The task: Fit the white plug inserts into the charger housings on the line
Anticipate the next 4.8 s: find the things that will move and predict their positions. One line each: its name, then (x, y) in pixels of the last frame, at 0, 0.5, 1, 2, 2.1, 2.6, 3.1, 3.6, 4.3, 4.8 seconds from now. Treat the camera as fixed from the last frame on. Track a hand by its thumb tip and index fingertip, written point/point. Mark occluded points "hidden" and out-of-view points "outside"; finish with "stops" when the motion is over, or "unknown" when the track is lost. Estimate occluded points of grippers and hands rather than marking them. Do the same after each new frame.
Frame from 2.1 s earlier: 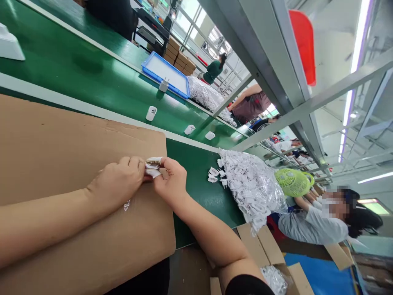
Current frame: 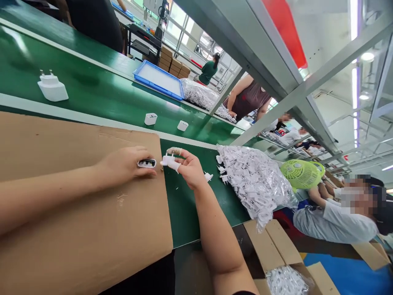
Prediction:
white charger housing: (147, 164) (140, 163) (135, 164) (149, 164) (153, 154) (166, 121) (52, 92) stops
white plug insert: (169, 161) (148, 161) (145, 162) (151, 158) (157, 150) (168, 117) (115, 108) stops
white charger housing: (150, 119) (150, 119) (150, 119) (150, 119) (150, 119) (150, 119) (73, 92) (141, 173) (141, 169) (147, 169)
white plug insert: (208, 177) (208, 177) (208, 177) (208, 177) (208, 177) (204, 173) (199, 171) (160, 160) (152, 168) (154, 168)
left hand: (159, 170)/(150, 164) (157, 172)/(152, 169) (155, 173)/(152, 169) (158, 166)/(149, 166) (162, 156)/(154, 156) (168, 124)/(161, 118) (94, 98)/(68, 85) (147, 181)/(158, 164) (155, 177)/(157, 168) (149, 175)/(156, 173)
right hand: (166, 164)/(168, 153) (158, 163)/(159, 155) (159, 166)/(154, 159) (169, 172)/(177, 153) (185, 172)/(195, 157) (203, 173)/(204, 165) (195, 170)/(196, 163) (157, 160)/(160, 153) (161, 172)/(150, 168) (161, 174)/(151, 171)

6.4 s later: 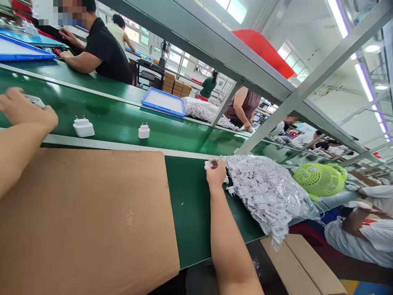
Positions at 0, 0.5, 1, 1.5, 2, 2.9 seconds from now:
white charger housing: (34, 102) (159, 178) (156, 179) (150, 179) (158, 181) (159, 181)
white plug insert: (210, 165) (179, 171) (165, 176) (163, 178) (165, 178) (166, 173)
left hand: (67, 103)/(58, 105) (166, 183)/(170, 165) (165, 185)/(162, 181) (163, 184)/(164, 178) (161, 183)/(156, 185) (159, 182)/(164, 172)
right hand: (208, 167)/(210, 160) (175, 173)/(176, 164) (168, 177)/(165, 170) (172, 182)/(160, 180) (170, 182)/(160, 176) (167, 183)/(165, 176)

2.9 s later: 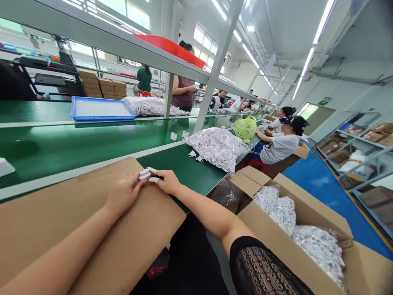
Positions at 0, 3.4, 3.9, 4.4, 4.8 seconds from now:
white charger housing: hidden (134, 141) (134, 153) (135, 167) (135, 181)
right hand: (151, 179)/(146, 174) (143, 164)/(141, 161) (145, 168)/(145, 163) unknown

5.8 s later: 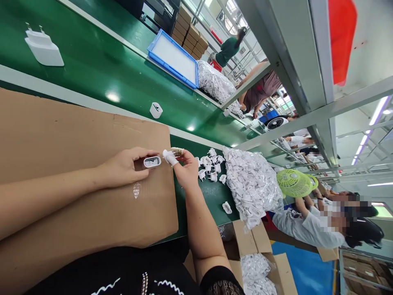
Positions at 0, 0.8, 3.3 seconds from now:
white charger housing: (152, 161) (148, 160) (147, 94)
white plug insert: (169, 157) (154, 159) (150, 85)
left hand: (155, 170)/(158, 154) (156, 166)/(152, 162) unknown
right hand: (166, 154)/(170, 150) (160, 163)/(150, 158) (181, 148)/(181, 149)

